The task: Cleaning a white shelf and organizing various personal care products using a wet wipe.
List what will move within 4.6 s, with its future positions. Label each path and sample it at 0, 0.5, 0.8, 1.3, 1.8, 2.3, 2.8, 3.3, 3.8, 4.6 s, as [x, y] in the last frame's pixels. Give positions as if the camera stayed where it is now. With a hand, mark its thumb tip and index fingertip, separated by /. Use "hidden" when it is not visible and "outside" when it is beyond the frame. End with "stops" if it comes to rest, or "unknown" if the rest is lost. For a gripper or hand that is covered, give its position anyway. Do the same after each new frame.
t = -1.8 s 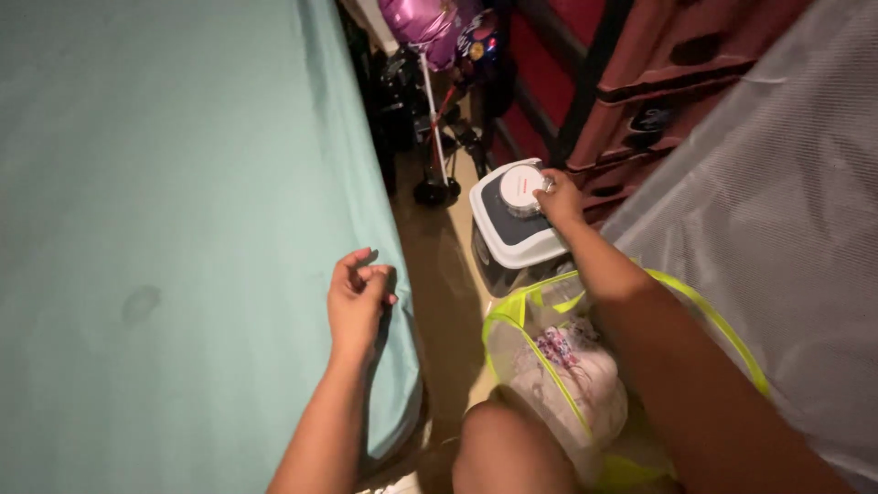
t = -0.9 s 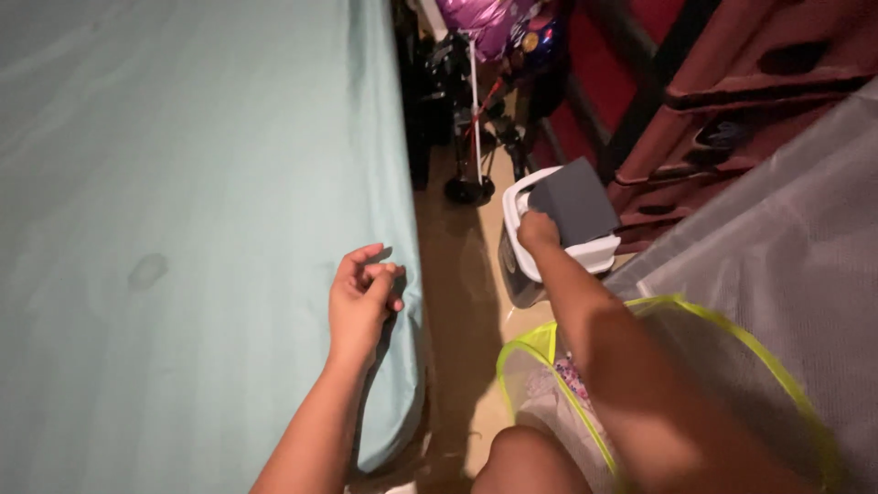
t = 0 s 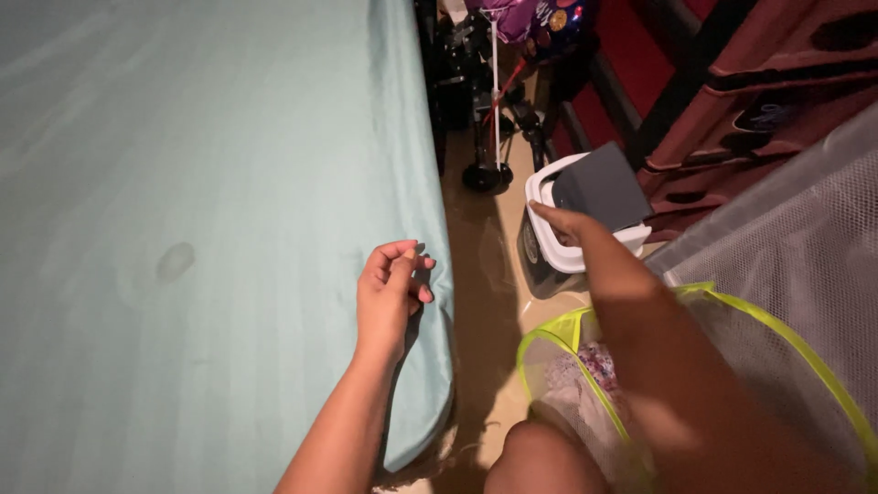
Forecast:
dark gray trash bin swing lid: [601, 189] [595, 209] outside outside outside outside hidden hidden hidden hidden
left hand: [410, 249]/[418, 245] [384, 277]/[393, 277] [345, 261]/[362, 258] outside unknown
right hand: [532, 203]/[539, 222] [529, 208]/[545, 229] [491, 108]/[519, 68] [340, 434]/[397, 264] unknown

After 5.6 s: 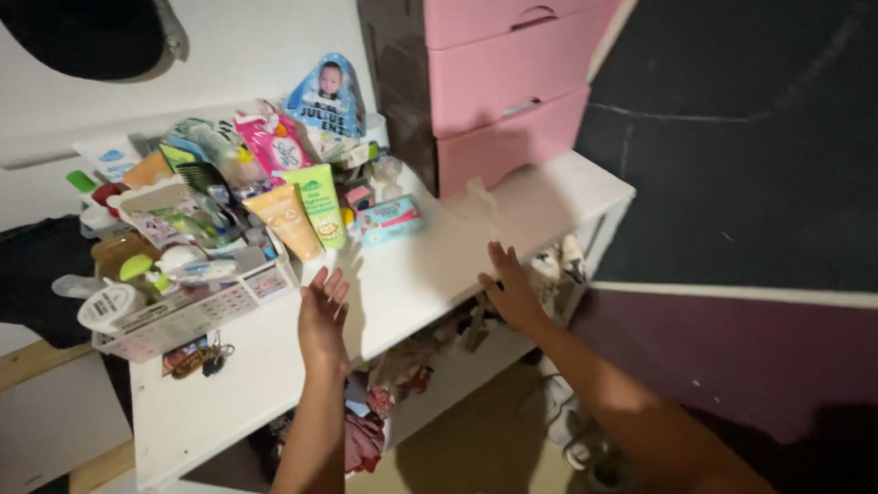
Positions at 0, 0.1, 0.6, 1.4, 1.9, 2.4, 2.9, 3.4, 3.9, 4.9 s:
white wet wipe: [475, 203] [475, 203] [470, 206] [396, 272] [323, 292] [335, 304] [278, 328] [187, 383] [139, 383] [126, 404]
left hand: [303, 290]/[326, 272] [305, 278]/[326, 261] [298, 315]/[295, 302] outside outside outside/[316, 486] outside outside [276, 398]/[244, 412] [294, 369]/[217, 406]
right hand: [480, 278]/[492, 244] [476, 259]/[485, 226] [474, 219]/[466, 208] [418, 314]/[387, 290] [331, 341]/[301, 324] [352, 331]/[321, 316] [302, 361]/[260, 354] [216, 419]/[174, 402] [147, 422]/[126, 391] [144, 422]/[103, 417]

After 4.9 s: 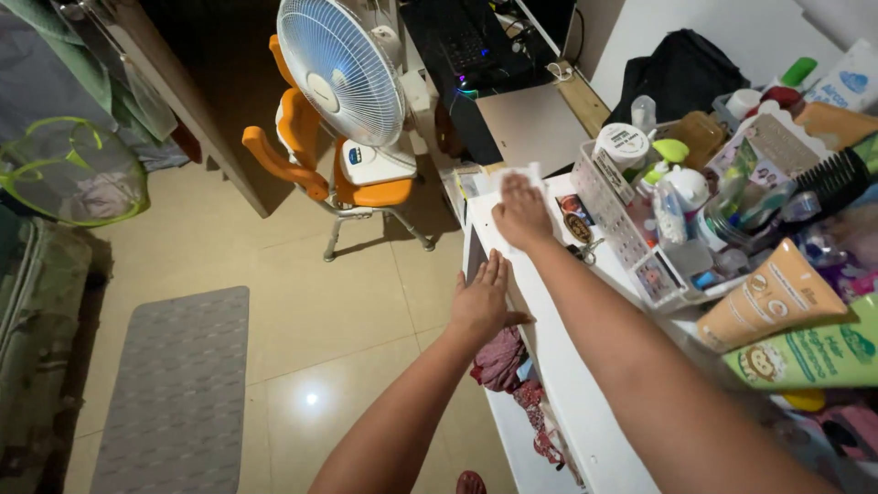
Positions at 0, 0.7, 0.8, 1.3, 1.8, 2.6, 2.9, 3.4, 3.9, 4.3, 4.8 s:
white wet wipe: [516, 185] [508, 183] [527, 180] [519, 223] [499, 191] [497, 200] [508, 216] [535, 266] [521, 218] [600, 264] [578, 303]
left hand: [534, 323]/[501, 254] [535, 340]/[490, 261] [533, 340]/[491, 260] [528, 346]/[495, 265] [534, 346]/[492, 261] [533, 344]/[492, 261] [532, 343]/[494, 261] [520, 306]/[499, 262] [534, 344]/[499, 263] [538, 338]/[499, 261] [538, 336]/[499, 259]
right hand: [501, 202]/[509, 173] [488, 197]/[498, 170] [501, 187]/[522, 163] [499, 254]/[501, 219] [484, 220]/[475, 188] [484, 221]/[476, 192] [496, 242]/[486, 210] [518, 295]/[511, 260] [504, 245]/[498, 212] [582, 293]/[585, 254] [565, 342]/[556, 298]

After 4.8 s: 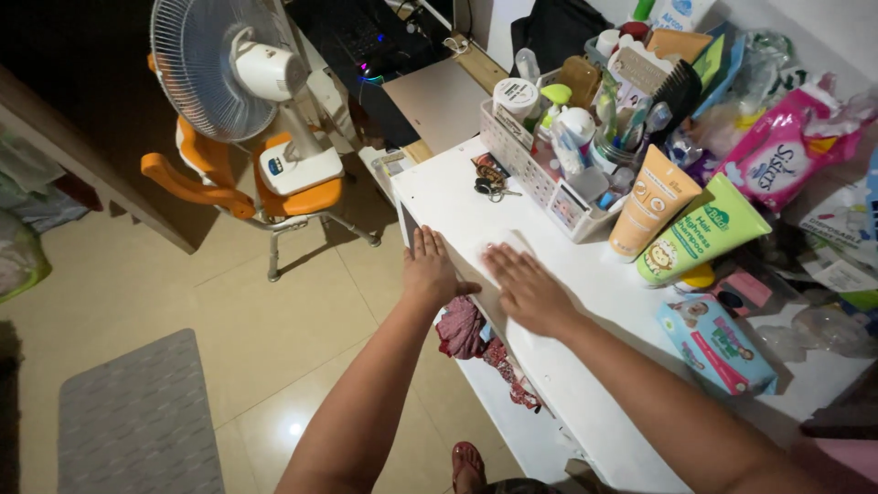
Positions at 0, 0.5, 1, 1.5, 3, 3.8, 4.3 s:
white wet wipe: [508, 252] [494, 246] [443, 192] [502, 234] [547, 196] [537, 179] [579, 299]
left hand: [479, 291]/[430, 228] [482, 290]/[429, 230] [481, 291]/[433, 228] [483, 288]/[433, 228] [494, 206]/[454, 176] stops
right hand: [503, 290]/[487, 252] [490, 285]/[477, 250] [437, 220]/[422, 191] [485, 275]/[480, 235] [556, 229]/[548, 195] [537, 213]/[531, 178] [580, 344]/[561, 305]

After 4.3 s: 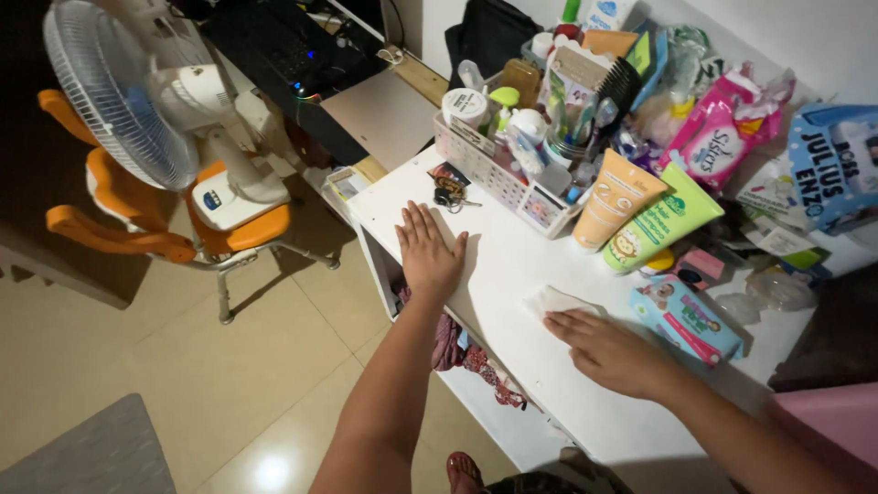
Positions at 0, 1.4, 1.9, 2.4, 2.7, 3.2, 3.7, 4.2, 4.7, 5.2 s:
white wet wipe: [562, 306] [640, 309] [650, 320] [666, 317] [659, 311] [621, 272] [637, 284] [650, 268] [653, 270] [637, 304]
pair of orange and green tubes: [639, 211] [639, 211] [629, 195] [628, 191] [625, 187] [379, 326] [472, 196] [491, 161] [515, 160] [522, 173]
left hand: [465, 231]/[418, 204] [701, 222]/[709, 150] [673, 212]/[627, 155] [669, 208]/[618, 165] [672, 198]/[631, 160] [415, 330]/[374, 313] [502, 204]/[464, 171] [517, 165]/[491, 131] [541, 188]/[467, 127] [583, 387]/[553, 336]
right hand: [572, 351]/[547, 314] [570, 326]/[566, 289] [556, 338]/[559, 295] [562, 341]/[566, 297] [566, 336]/[572, 293] [551, 285]/[565, 248] [567, 305]/[572, 264] [562, 306]/[578, 265] [563, 305]/[578, 264] [577, 332]/[569, 292]

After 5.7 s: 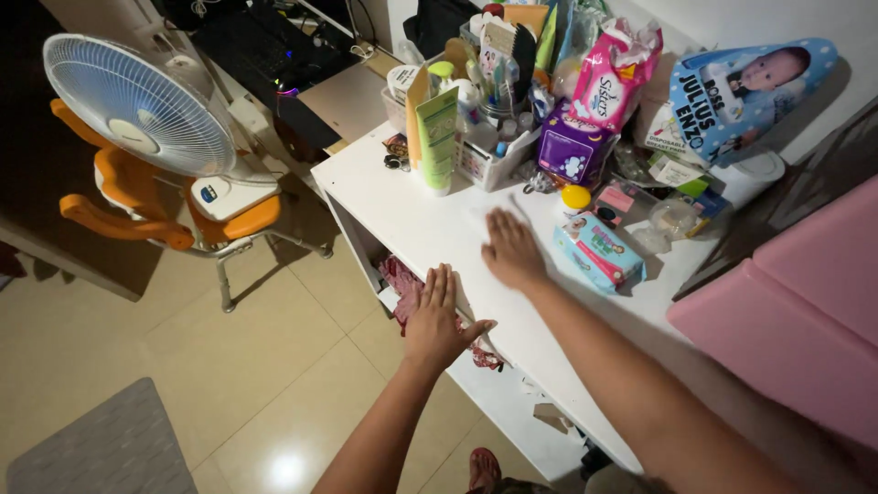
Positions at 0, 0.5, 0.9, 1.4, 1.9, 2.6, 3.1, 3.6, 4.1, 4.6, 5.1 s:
white wet wipe: [501, 215] [506, 200] [494, 233] stops
blue baby photo fan: [745, 99] [745, 99] [745, 99] [745, 99] [735, 97] [711, 92] [738, 86] [733, 96] stops
small gray hair tie: [540, 181] [540, 181] [523, 186] [550, 179] hidden hidden hidden hidden hidden hidden hidden
small dark hair clip: [528, 189] [528, 189] [528, 189] [528, 189] [528, 189] [528, 189] [528, 189] [519, 185] [511, 182] [510, 175] [538, 164]
left hand: [494, 324]/[446, 270] [491, 321]/[445, 267] [484, 319]/[438, 248] stops
right hand: [486, 240]/[495, 209] [491, 222]/[500, 194] [506, 193]/[508, 188] [549, 179]/[552, 181] [655, 134]/[654, 137] [656, 137]/[673, 121] [695, 103]/[730, 71] [524, 181]/[523, 184] [529, 186]/[531, 182] [508, 189]/[517, 175] [541, 174]/[553, 161]

